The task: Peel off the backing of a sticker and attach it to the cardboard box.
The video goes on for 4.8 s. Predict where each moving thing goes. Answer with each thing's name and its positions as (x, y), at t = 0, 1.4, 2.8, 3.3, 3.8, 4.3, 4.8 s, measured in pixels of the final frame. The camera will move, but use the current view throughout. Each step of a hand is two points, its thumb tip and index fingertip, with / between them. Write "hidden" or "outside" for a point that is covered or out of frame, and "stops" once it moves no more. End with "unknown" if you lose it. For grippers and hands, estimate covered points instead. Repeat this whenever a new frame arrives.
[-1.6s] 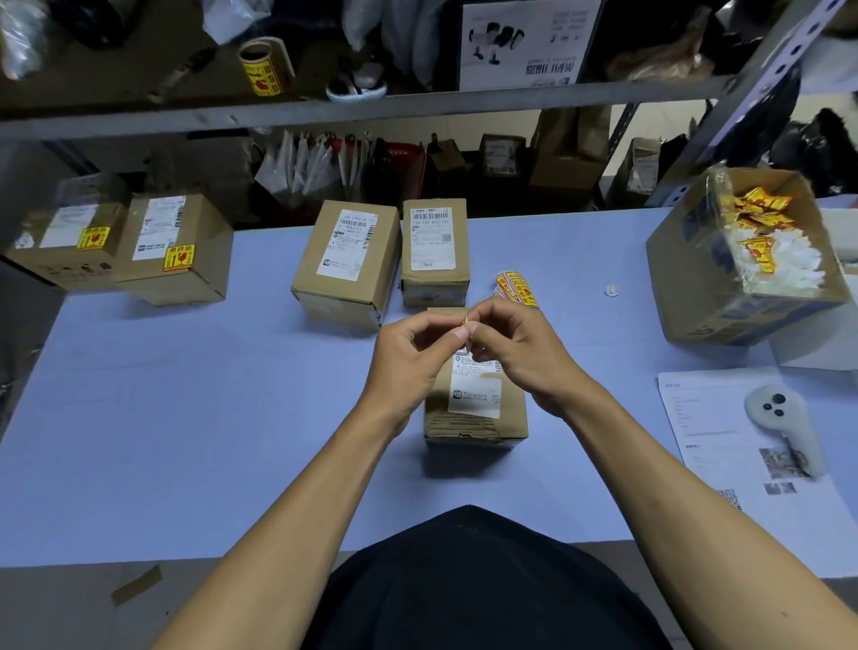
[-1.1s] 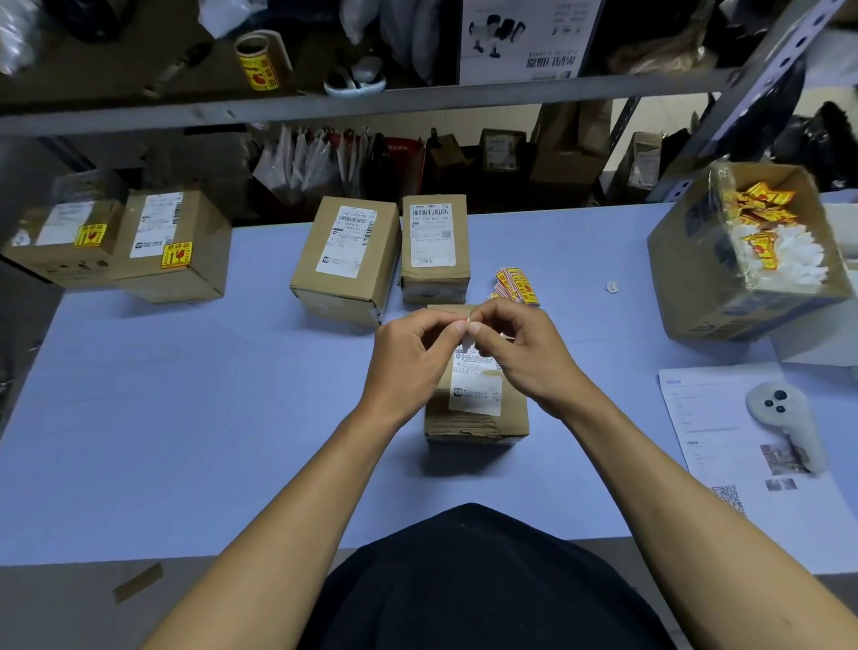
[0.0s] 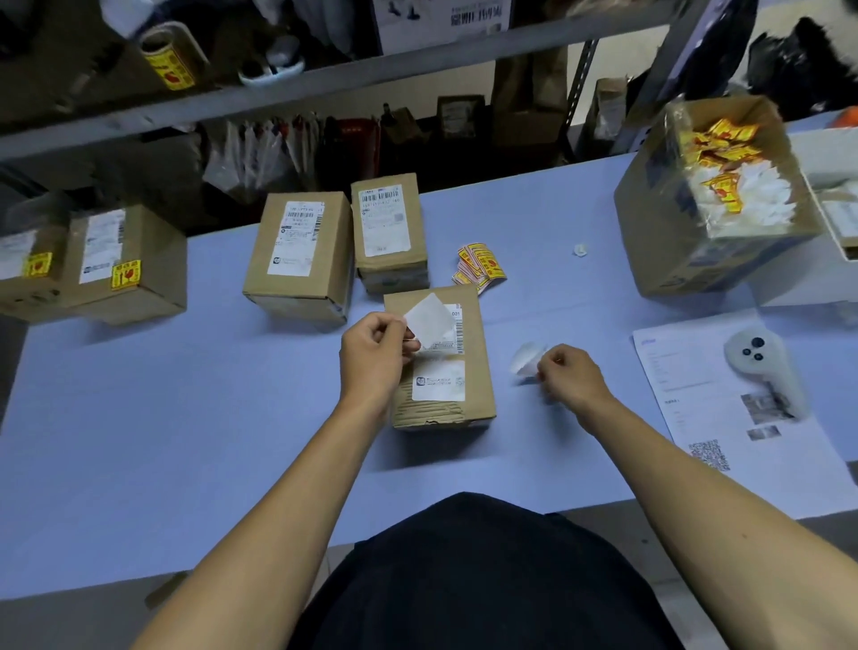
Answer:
yellow fragile sticker: (429, 320) (446, 365) (468, 382) (476, 392) stops
white sticker backing: (527, 359) hidden (547, 355) stops
left hand: (395, 325)/(407, 327) (444, 347)/(440, 343) (454, 373)/(451, 372) (455, 370)/(455, 378) (456, 377)/(450, 380) (459, 381)/(448, 379) (472, 399)/(404, 330)
right hand: (552, 365)/(544, 374) (452, 349)/(442, 354) (475, 381)/(490, 346) (484, 390)/(502, 374) (478, 391)/(500, 374) (477, 393)/(507, 379) (464, 385)/(478, 362)

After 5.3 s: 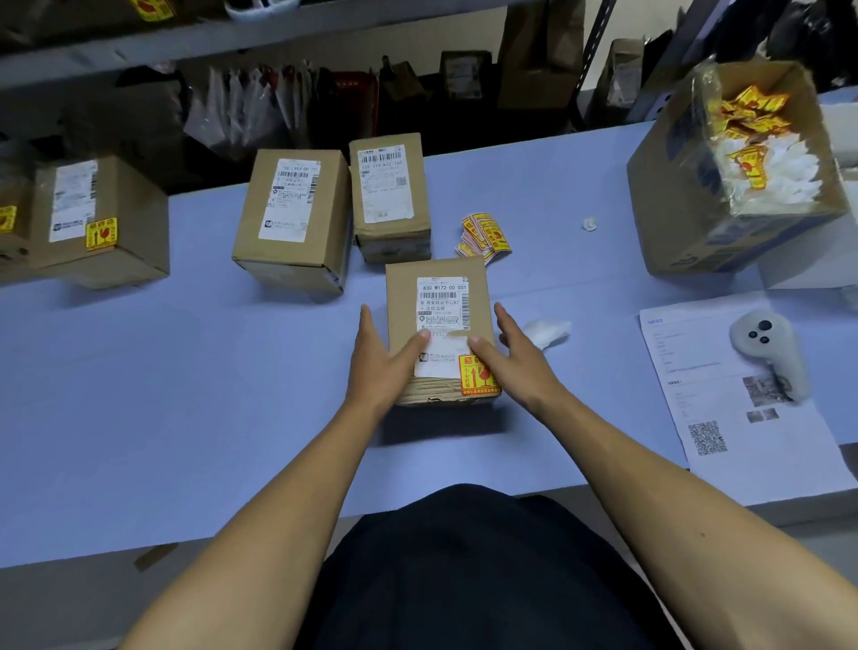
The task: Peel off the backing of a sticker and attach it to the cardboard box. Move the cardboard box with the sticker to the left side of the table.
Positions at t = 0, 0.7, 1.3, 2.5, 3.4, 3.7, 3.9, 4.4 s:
cardboard box with worn edge: (441, 332) (440, 337) (372, 361) (142, 246) (206, 208) (206, 204) (191, 200) (188, 203)
yellow fragile sticker: (477, 374) (479, 382) (420, 400) (175, 276) (225, 231) (221, 225) (205, 217) (198, 213)
left hand: (427, 332)/(365, 303) (420, 339)/(413, 324) (344, 372)/(341, 353) (74, 238)/(88, 235) (158, 181)/(148, 199) (158, 181)/(129, 179) (158, 181)/(131, 152) (217, 226)/(207, 188)
right hand: (468, 335)/(494, 302) (464, 331)/(480, 305) (391, 356)/(409, 319) (119, 228)/(123, 217) (191, 181)/(212, 182) (188, 176)/(210, 172) (184, 177)/(200, 160) (287, 229)/(308, 195)

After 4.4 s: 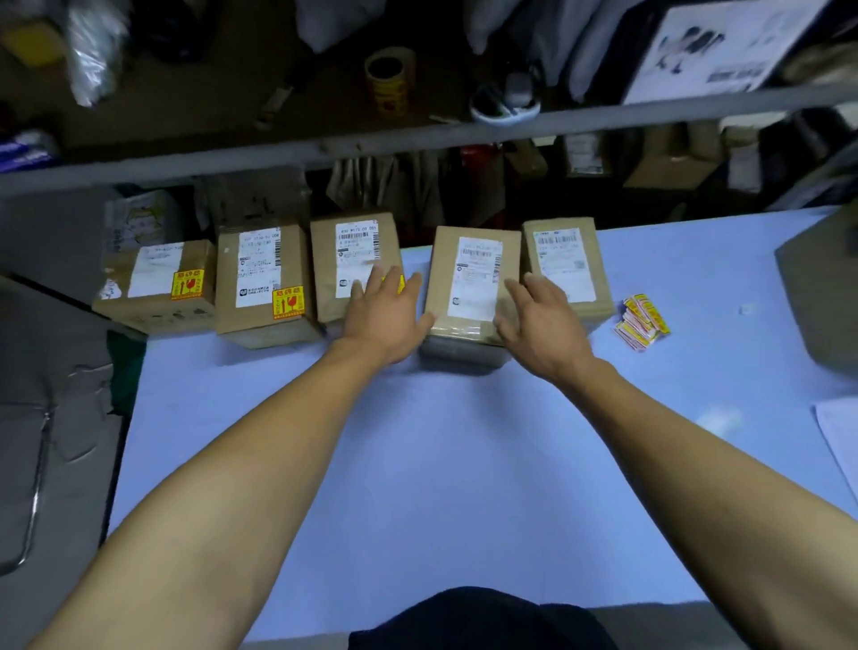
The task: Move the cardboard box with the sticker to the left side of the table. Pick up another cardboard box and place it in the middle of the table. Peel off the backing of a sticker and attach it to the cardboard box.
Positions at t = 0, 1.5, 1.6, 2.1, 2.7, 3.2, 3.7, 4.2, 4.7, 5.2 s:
taped cardboard box: (471, 292) (472, 287) (471, 291) (465, 366) (575, 465) (628, 414) (630, 420) stops
yellow fragile sticker: hidden hidden hidden hidden hidden hidden hidden (666, 312) (665, 309) (707, 325)
left hand: (431, 309)/(414, 269) (468, 285)/(448, 279) (469, 289)/(447, 283) (466, 379)/(438, 357) (580, 493)/(548, 453) (633, 431)/(603, 406) (650, 418)/(611, 365) (685, 391)/(654, 347) (676, 390)/(649, 346) (680, 384)/(654, 348)
right hand: (500, 316)/(513, 281) (485, 285)/(505, 269) (487, 288)/(509, 273) (489, 381)/(501, 346) (610, 500)/(628, 452) (675, 429)/(668, 402) (699, 390)/(687, 374) (682, 352)/(675, 327) (682, 330)/(671, 331) (719, 324)/(703, 330)

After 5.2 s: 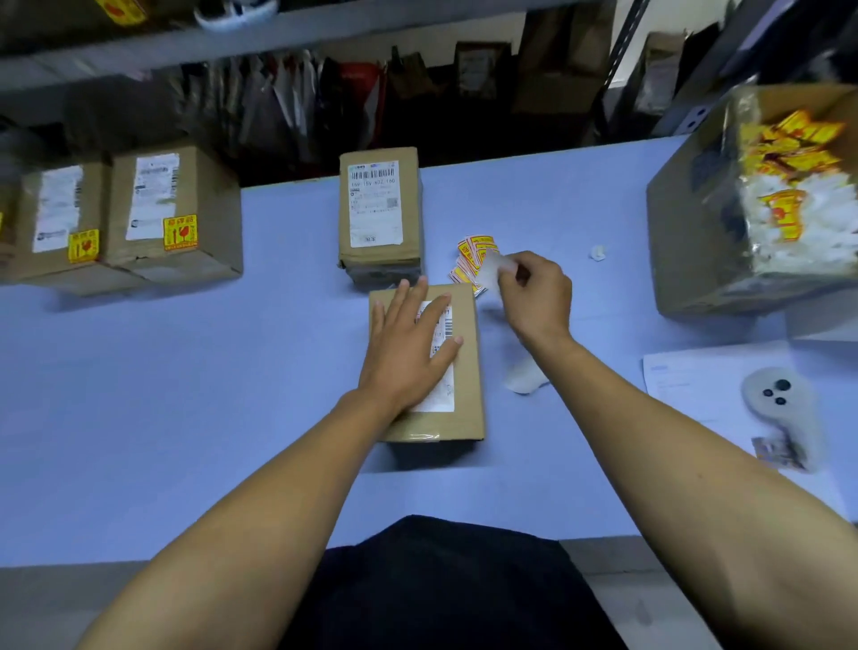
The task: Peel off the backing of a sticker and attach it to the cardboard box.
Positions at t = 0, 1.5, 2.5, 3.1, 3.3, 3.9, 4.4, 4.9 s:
yellow fragile sticker: (495, 269) (366, 351) (352, 332) (376, 334) (378, 336) (378, 339) stops
left hand: (455, 334)/(444, 295) (369, 341)/(365, 323) (365, 319)/(365, 306) (374, 339)/(380, 324) (376, 341)/(380, 323) (375, 342)/(380, 326) (375, 341)/(378, 328) (381, 352)/(380, 337)
right hand: (512, 268)/(501, 275) (394, 341)/(371, 340) (373, 338)/(367, 352) (384, 325)/(375, 343) (385, 324)/(376, 343) (387, 330)/(375, 347) (383, 329)/(377, 341) (376, 334)/(371, 349)

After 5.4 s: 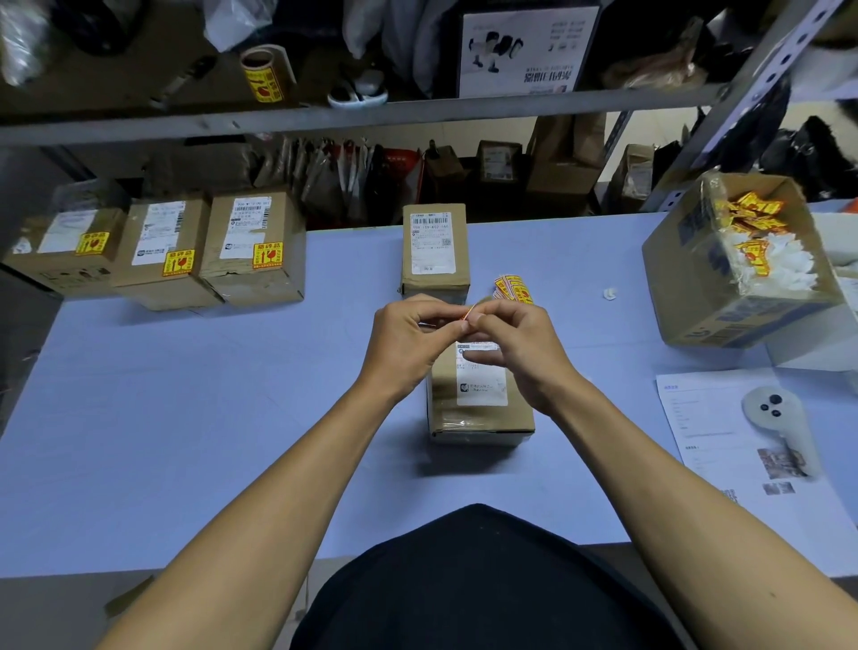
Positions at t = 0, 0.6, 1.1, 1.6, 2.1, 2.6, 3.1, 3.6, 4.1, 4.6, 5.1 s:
yellow fragile sticker: (468, 316) (477, 316) (481, 312) (470, 316) (484, 316) (503, 331) (499, 340) (506, 349) (489, 343) (485, 333) (500, 359)
white sticker backing: hidden hidden hidden (486, 312) (580, 384) (580, 402) (580, 413) hidden hidden hidden hidden
left hand: (467, 324)/(469, 306) (473, 324)/(477, 304) (473, 322)/(482, 308) (457, 317)/(465, 319) (458, 320)/(466, 320) (478, 329)/(482, 327) (481, 341)/(483, 338) (513, 351)/(506, 341) (479, 343)/(482, 339) (466, 326)/(477, 330) (485, 324)/(490, 341)
right hand: (473, 317)/(466, 327) (478, 317)/(472, 330) (478, 316)/(479, 327) (493, 327)/(486, 333) (590, 374)/(594, 394) (588, 385)/(568, 375) (521, 344)/(503, 333) (505, 350)/(501, 347) (494, 347)/(515, 296) (497, 335)/(501, 339) (510, 342)/(501, 348)

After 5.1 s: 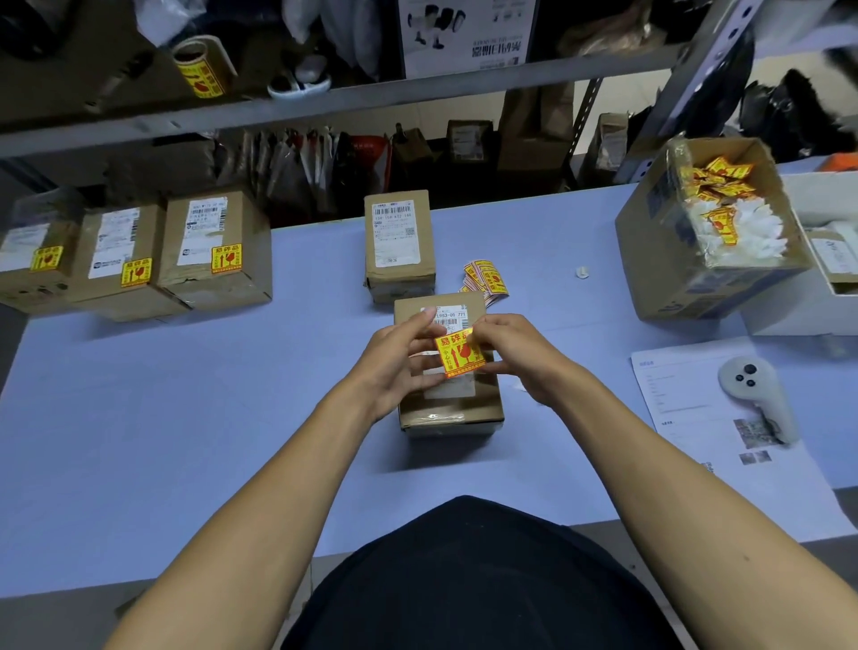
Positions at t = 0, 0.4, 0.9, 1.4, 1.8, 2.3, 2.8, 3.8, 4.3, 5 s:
yellow fragile sticker: (460, 351) (465, 359) (479, 381) (482, 391) (486, 401) (485, 403) (485, 404) (485, 402) stops
left hand: (440, 317)/(448, 334) (455, 361)/(453, 345) (474, 385)/(468, 355) (474, 385)/(471, 383) (476, 390)/(469, 391) (472, 389)/(468, 393) (467, 384)/(467, 391) (462, 382)/(463, 389) (471, 383)/(449, 362) (481, 421)/(444, 342)
right hand: (469, 332)/(461, 340) (475, 352)/(476, 346) (494, 378)/(491, 385) (496, 389)/(497, 393) (496, 402)/(500, 405) (486, 408)/(511, 393) (490, 407)/(514, 402) (497, 407)/(516, 396) (494, 403)/(515, 405) (465, 398)/(489, 376)

